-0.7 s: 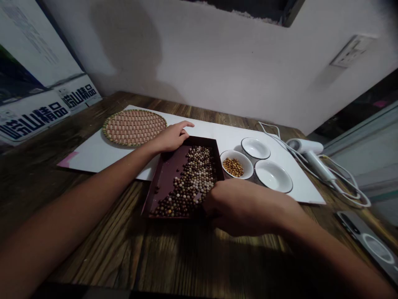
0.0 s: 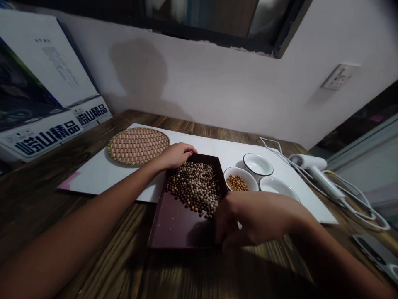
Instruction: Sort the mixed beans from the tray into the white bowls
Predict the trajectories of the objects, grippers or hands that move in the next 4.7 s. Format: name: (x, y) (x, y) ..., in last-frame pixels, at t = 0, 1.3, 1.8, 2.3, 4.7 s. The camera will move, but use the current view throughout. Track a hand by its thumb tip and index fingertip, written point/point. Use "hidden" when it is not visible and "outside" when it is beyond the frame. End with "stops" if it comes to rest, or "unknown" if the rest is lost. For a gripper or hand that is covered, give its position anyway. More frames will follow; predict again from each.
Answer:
right hand: (230, 250)/(222, 250) (196, 181)/(201, 189) (226, 229)/(216, 235) (228, 214)/(223, 223) unknown

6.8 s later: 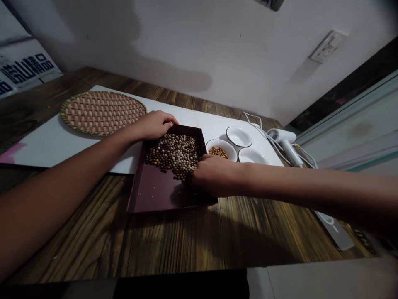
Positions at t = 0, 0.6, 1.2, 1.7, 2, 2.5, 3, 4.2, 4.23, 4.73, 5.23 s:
maroon rectangular tray: (173, 168) (174, 168) (173, 168) (174, 168) (175, 167) (174, 167) (176, 168) (181, 170) stops
right hand: (204, 184)/(203, 186) (202, 164)/(205, 171) (207, 179)/(206, 184) (203, 184)/(204, 187) (209, 167)/(203, 172) (204, 160)/(198, 162) (186, 180)/(187, 186) (158, 160)/(157, 168) (158, 159)/(158, 167) (165, 167)/(166, 177) (176, 158)/(172, 165)

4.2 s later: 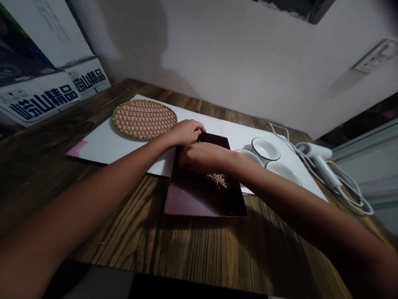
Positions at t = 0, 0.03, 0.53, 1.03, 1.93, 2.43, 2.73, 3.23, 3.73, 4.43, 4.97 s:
maroon rectangular tray: (204, 177) (204, 177) (204, 178) (204, 176) (201, 176) (202, 176) (201, 175) (201, 175) (203, 175) (202, 177) (194, 179)
right hand: (188, 165)/(185, 172) (188, 165)/(186, 172) (194, 173)/(195, 182) (207, 166)/(202, 172) (197, 154)/(194, 159) (189, 152)/(189, 158) (193, 149)/(195, 153) (242, 157)/(242, 161) (228, 228)/(230, 219) (243, 223)/(244, 227) (242, 215)/(239, 218)

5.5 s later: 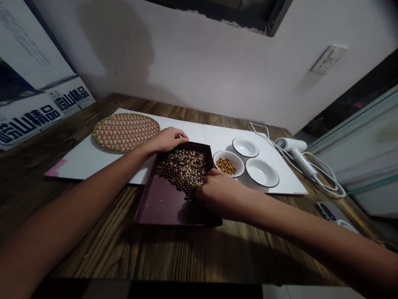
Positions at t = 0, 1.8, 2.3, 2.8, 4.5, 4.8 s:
maroon rectangular tray: (180, 183) (188, 188) (184, 186) (182, 186) (178, 185) (178, 185)

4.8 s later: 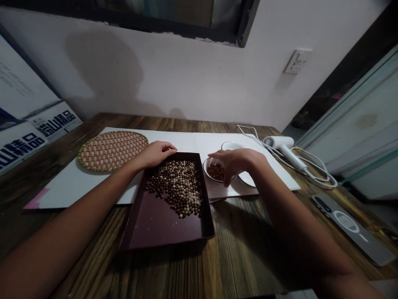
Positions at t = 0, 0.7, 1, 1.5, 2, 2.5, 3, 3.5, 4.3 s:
maroon rectangular tray: (170, 199) (167, 200) (165, 201) (159, 204) (160, 208) stops
white bowl with yellow beans: (217, 169) (220, 168) (218, 166) (224, 142) (204, 140) stops
left hand: (176, 151)/(176, 153) (177, 151)/(176, 154) (177, 151)/(176, 154) (174, 153)/(172, 157) (166, 156)/(164, 160) (171, 157)/(166, 162) stops
right hand: (224, 185)/(207, 156) (230, 180)/(212, 151) (220, 184)/(205, 156) (221, 156)/(215, 128) (203, 150)/(196, 131) (201, 156)/(196, 158) (223, 163)/(219, 163) (227, 172)/(223, 172) (241, 186)/(248, 157)

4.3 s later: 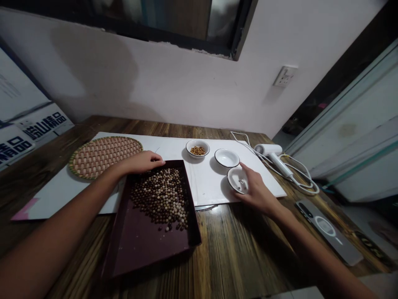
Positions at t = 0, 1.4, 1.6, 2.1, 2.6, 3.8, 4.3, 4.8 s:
white enamel bowl: (239, 180) (213, 179) stops
left hand: (166, 164)/(161, 169) (166, 158)/(156, 165) stops
right hand: (232, 193)/(239, 165) (179, 187)/(177, 195) (178, 188)/(175, 196) (177, 189)/(174, 197) (176, 190)/(174, 194) (176, 192)/(172, 199) (177, 198)/(171, 205) (200, 172)/(195, 174)

